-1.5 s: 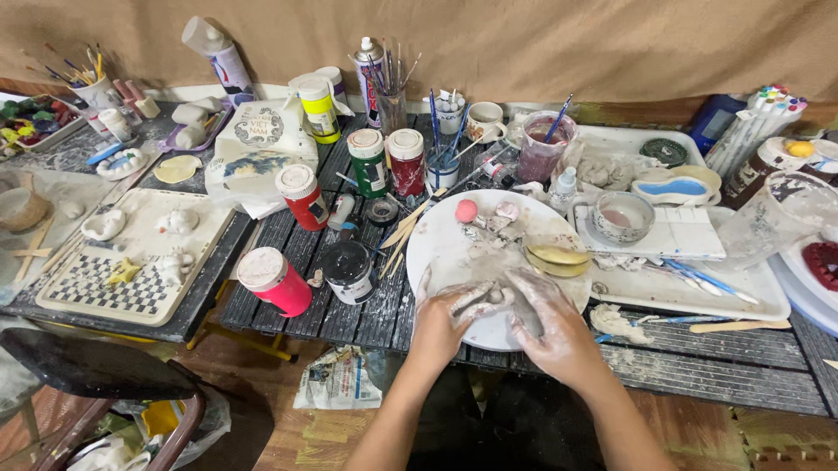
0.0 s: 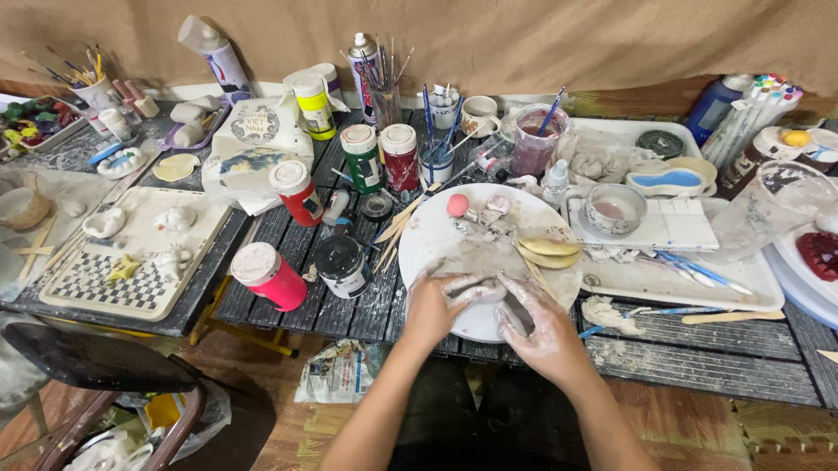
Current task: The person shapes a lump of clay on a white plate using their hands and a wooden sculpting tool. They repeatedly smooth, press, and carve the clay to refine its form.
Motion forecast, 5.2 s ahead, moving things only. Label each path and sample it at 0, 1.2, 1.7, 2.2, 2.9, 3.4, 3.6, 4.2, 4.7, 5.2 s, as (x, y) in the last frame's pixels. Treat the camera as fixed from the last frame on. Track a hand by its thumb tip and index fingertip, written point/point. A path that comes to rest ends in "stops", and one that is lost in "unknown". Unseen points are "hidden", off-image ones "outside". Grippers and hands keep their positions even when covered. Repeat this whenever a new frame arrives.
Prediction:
gray clay lump being sculpted: (487, 289) (486, 290) (484, 289) (493, 290) (495, 289) (494, 291) (495, 288) (495, 292) (475, 287) (464, 285)
left hand: (475, 299)/(473, 277) (480, 309)/(480, 273) (493, 305)/(482, 270) (499, 313)/(488, 262) (508, 302)/(497, 261) (501, 306)/(492, 261) (502, 309)/(491, 259) (503, 313)/(488, 253) (462, 308)/(465, 261) (452, 306)/(453, 263)
right hand: (502, 323)/(505, 277) (509, 311)/(500, 274) (511, 292)/(508, 275) (522, 298)/(509, 272) (522, 297)/(505, 274) (521, 298)/(506, 277) (521, 297)/(506, 273) (516, 300)/(509, 276) (493, 309)/(484, 266) (482, 306)/(477, 267)

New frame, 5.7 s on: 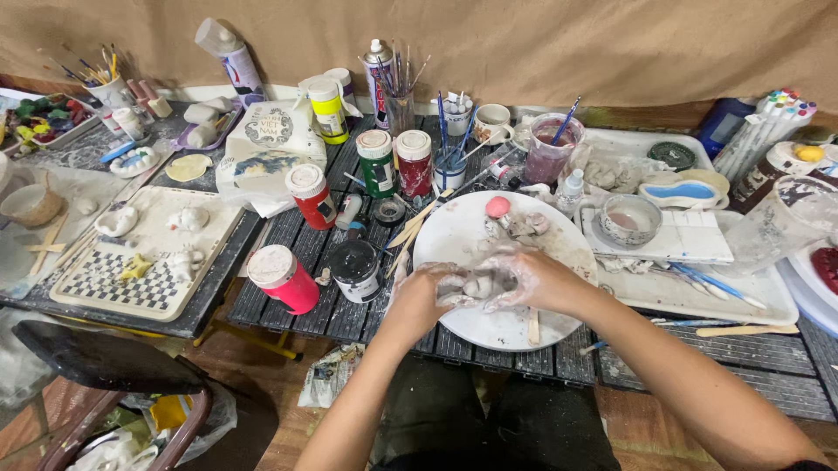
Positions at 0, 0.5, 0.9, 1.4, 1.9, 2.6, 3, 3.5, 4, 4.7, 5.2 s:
left hand: (461, 306)/(463, 277) (455, 306)/(465, 278) (462, 309)/(467, 279) (461, 312)/(466, 279) (477, 307)/(472, 275) (474, 312)/(469, 278) (473, 317)/(463, 267) (455, 309)/(455, 277) (466, 309)/(461, 281) (468, 312)/(468, 282) (481, 316)/(478, 281)
right hand: (493, 309)/(483, 271) (492, 304)/(492, 274) (492, 307)/(491, 278) (494, 311)/(488, 275) (494, 300)/(486, 282) (496, 306)/(481, 275) (495, 315)/(484, 278) (492, 308)/(487, 281) (496, 302)/(490, 279) (503, 309)/(496, 278) (508, 299)/(496, 280)

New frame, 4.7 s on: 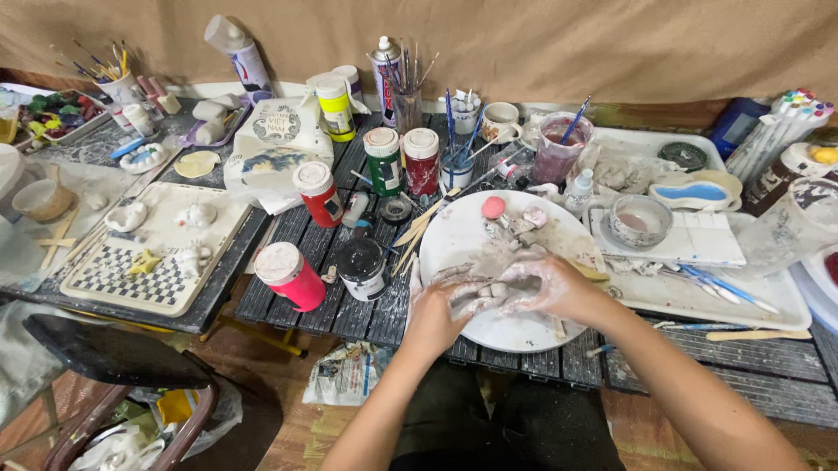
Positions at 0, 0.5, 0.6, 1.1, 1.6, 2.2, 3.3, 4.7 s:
gray clay lump being sculpted: (488, 292) (488, 298) (488, 299) (501, 307) (512, 307) (528, 310) stops
wooden sculpting tool: (558, 324) (558, 324) (558, 324) (558, 324) (579, 293) (580, 258) (599, 309) (603, 300)
left hand: (475, 314)/(476, 284) (488, 318)/(486, 283) (491, 318)/(488, 287) (511, 323)/(502, 286) (500, 327)/(519, 283) (529, 331)/(535, 284) stops
right hand: (510, 312)/(504, 281) (515, 302)/(504, 283) (515, 302)/(506, 283) (546, 281)/(541, 262) (586, 325)/(596, 299) (605, 282)/(602, 266) (606, 323)/(604, 318) (606, 316)/(606, 309)

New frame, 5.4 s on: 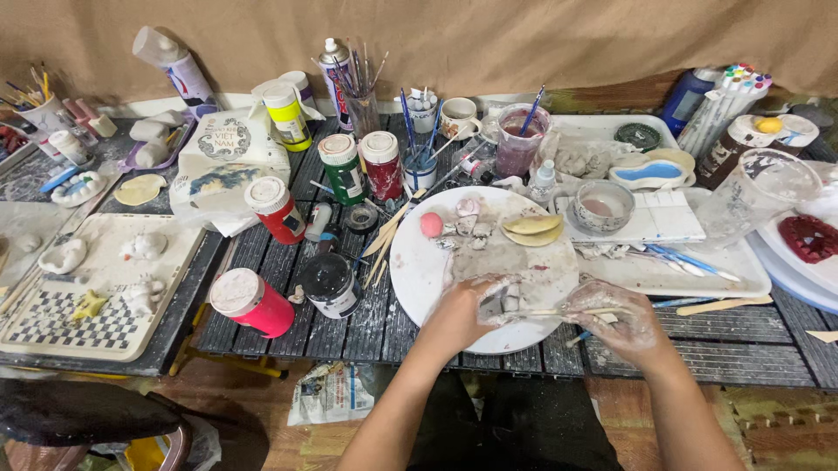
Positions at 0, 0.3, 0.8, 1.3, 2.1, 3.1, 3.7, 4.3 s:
wooden sculpting tool: (566, 313) (576, 305) (570, 311) (569, 312) (564, 319) (572, 297) (573, 308) (588, 312)
right hand: (577, 318)/(573, 305) (580, 312)/(579, 299) (581, 315)/(581, 303) (580, 319)/(579, 305) (576, 327)/(573, 317) (577, 295)/(576, 294) (586, 319)/(580, 305) (588, 323)/(590, 314)

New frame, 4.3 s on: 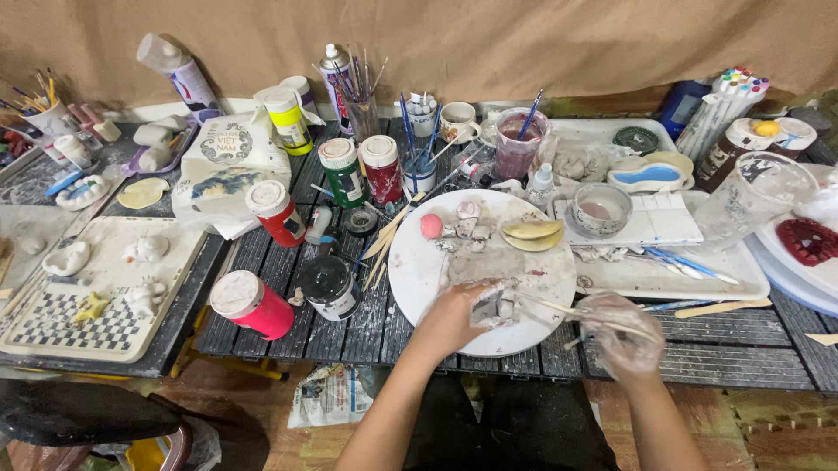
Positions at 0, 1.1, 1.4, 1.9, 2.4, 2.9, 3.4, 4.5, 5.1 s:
wooden sculpting tool: (584, 315) (570, 287) (568, 298) (556, 300) (556, 302) (552, 317) (625, 300) (575, 298) (572, 285)
right hand: (584, 327)/(586, 317) (570, 287)/(570, 283) (571, 304)/(571, 294) (560, 308)/(558, 291) (560, 313)/(556, 295) (559, 327)/(555, 314) (629, 305)/(625, 303) (576, 299)/(572, 297) (573, 285)/(571, 284)

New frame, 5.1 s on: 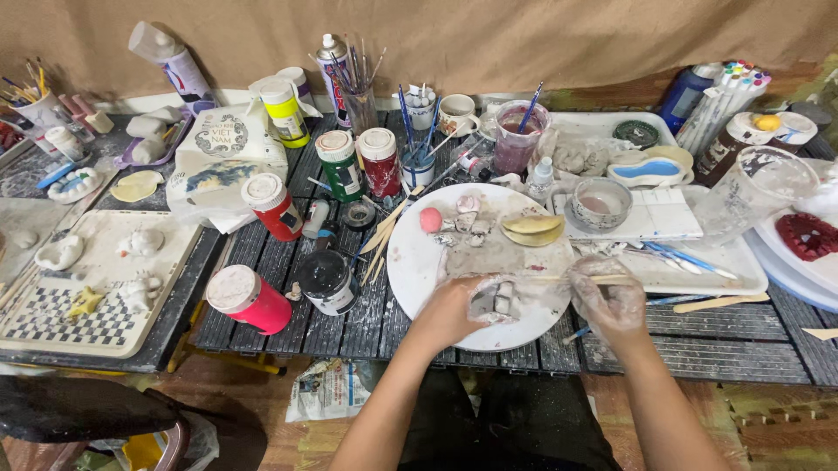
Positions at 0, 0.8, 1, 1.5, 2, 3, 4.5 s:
gray clay lump being sculpted: (495, 301) (480, 304) (465, 299) (437, 288) (434, 291) (438, 293) (442, 304)
wooden sculpting tool: (576, 280) (556, 292) (593, 290) (580, 318) (550, 288) (522, 301) (494, 337)
left hand: (495, 323)/(498, 275) (480, 325)/(496, 271) (468, 327)/(486, 270) (443, 306)/(437, 274) (445, 306)/(439, 279) (449, 308)/(438, 282) (458, 315)/(445, 279)
right hand: (578, 280)/(575, 279) (567, 287)/(567, 287) (595, 288)/(594, 283) (584, 320)/(583, 305) (540, 294)/(539, 278) (521, 303)/(522, 299) (497, 360)/(494, 339)

